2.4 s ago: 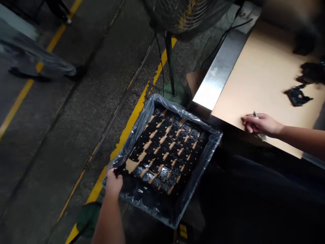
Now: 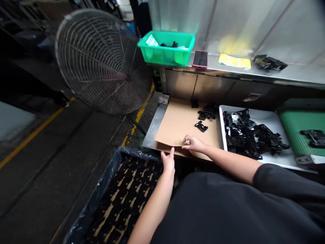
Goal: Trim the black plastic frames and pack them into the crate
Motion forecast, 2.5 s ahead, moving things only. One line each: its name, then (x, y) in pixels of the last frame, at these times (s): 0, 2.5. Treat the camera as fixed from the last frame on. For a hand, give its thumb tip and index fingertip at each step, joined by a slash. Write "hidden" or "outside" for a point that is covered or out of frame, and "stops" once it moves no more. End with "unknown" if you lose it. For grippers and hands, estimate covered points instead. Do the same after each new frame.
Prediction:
small metal trimming knife: (186, 142) (190, 156)
right hand: (182, 145)/(180, 142) (188, 159)/(187, 161)

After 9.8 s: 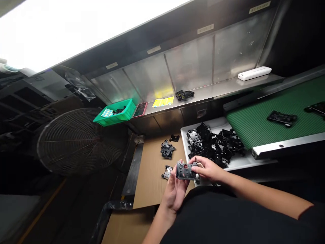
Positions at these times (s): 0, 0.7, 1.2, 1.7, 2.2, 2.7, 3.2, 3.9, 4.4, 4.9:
small metal trimming knife: (197, 164) (195, 169) (192, 176) (193, 179) (206, 168) (210, 169) (206, 160) (210, 165) (208, 160) (208, 169)
black plastic frame: (187, 171) (185, 171) (185, 173) (185, 175) (189, 175) (191, 179) (191, 175) (187, 166) (189, 167) (184, 171)
left hand: (177, 170)/(183, 163) (185, 178)/(174, 161) (188, 181)/(174, 161) (188, 184)/(173, 162) (183, 179)/(180, 162) (178, 177)/(188, 165) (180, 166)/(189, 161) (176, 163)/(182, 162) (180, 166)/(186, 164) (177, 169)/(180, 167)
right hand: (190, 170)/(189, 167) (198, 172)/(197, 171) (196, 177)/(197, 178) (197, 179)/(197, 179) (196, 179)/(198, 173) (205, 187)/(202, 178) (198, 173)/(192, 159) (199, 179)/(196, 166) (197, 168)/(198, 164) (197, 181)/(193, 171)

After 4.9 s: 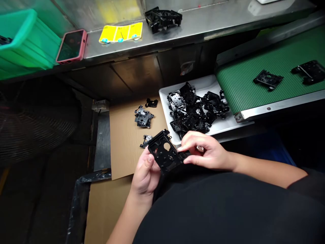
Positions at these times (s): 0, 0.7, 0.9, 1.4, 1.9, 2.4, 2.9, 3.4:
small metal trimming knife: (200, 148) (203, 153) (207, 153) (204, 154) (208, 146) (210, 147) (208, 148) (200, 148)
black plastic frame: (166, 152) (166, 163) (166, 157) (169, 151) (171, 149) (171, 153) (168, 154) (156, 156)
left hand: (154, 152)/(159, 146) (146, 165)/(158, 155) (146, 157)/(161, 156) (163, 156)/(164, 144) (167, 160)/(168, 144) (168, 165)/(170, 147) (163, 167)/(164, 151) (151, 169)/(150, 158)
right hand: (184, 165)/(179, 153) (188, 179)/(184, 163) (187, 174)/(183, 161) (188, 175)/(185, 162) (194, 170)/(190, 154) (195, 173)/(191, 157) (192, 176)/(187, 159) (182, 177)/(179, 160)

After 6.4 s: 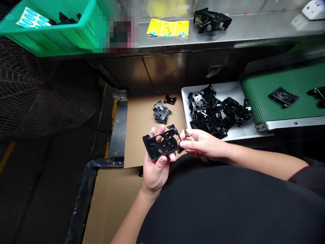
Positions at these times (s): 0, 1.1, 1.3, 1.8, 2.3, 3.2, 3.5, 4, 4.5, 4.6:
small metal trimming knife: (188, 134) (182, 155) (183, 157) (201, 137) (211, 143) (213, 148) (209, 140) (208, 149) (205, 149) (204, 150)
black plastic frame: (162, 144) (170, 154) (172, 155) (178, 156) (179, 150) (172, 156) (176, 149) (172, 149) (165, 156) (163, 157)
left hand: (164, 155)/(153, 131) (182, 170)/(146, 136) (184, 170)/(149, 137) (181, 175)/(150, 133) (183, 198)/(155, 132) (185, 183)/(151, 138) (171, 164)/(169, 140) (178, 173)/(155, 134) (182, 190)/(140, 151) (180, 191)/(138, 154)
right hand: (179, 144)/(182, 146) (188, 159)/(190, 157) (188, 160)/(191, 158) (194, 153)/(187, 140) (197, 169)/(195, 152) (197, 172)/(189, 154) (190, 157)/(192, 148) (191, 167)/(188, 155) (189, 169)/(184, 156) (187, 170)/(182, 157)

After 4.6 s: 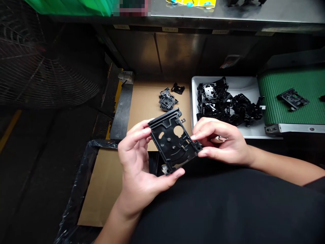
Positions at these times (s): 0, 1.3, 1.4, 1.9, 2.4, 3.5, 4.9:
small metal trimming knife: (220, 139) (184, 145) (180, 146) (163, 151) (139, 156) hidden (205, 120)
black plastic frame: (173, 140) (141, 151) (137, 152) (125, 155) (124, 143) (133, 158) (146, 156)
black plastic frame: (168, 100) (168, 100) (168, 100) (168, 100) (168, 100) (164, 97) (179, 127)
left hand: (186, 178)/(146, 132) (154, 175)/(112, 135) (151, 176)/(108, 136) (138, 177)/(95, 139) (126, 149)/(113, 136) (132, 154)/(128, 153) (181, 137)/(175, 121)
right hand: (197, 157)/(194, 143) (164, 166)/(158, 154) (160, 168)/(153, 155) (142, 172)/(138, 158) (132, 165)/(129, 156) (163, 105)/(167, 95) (195, 128)/(192, 118)

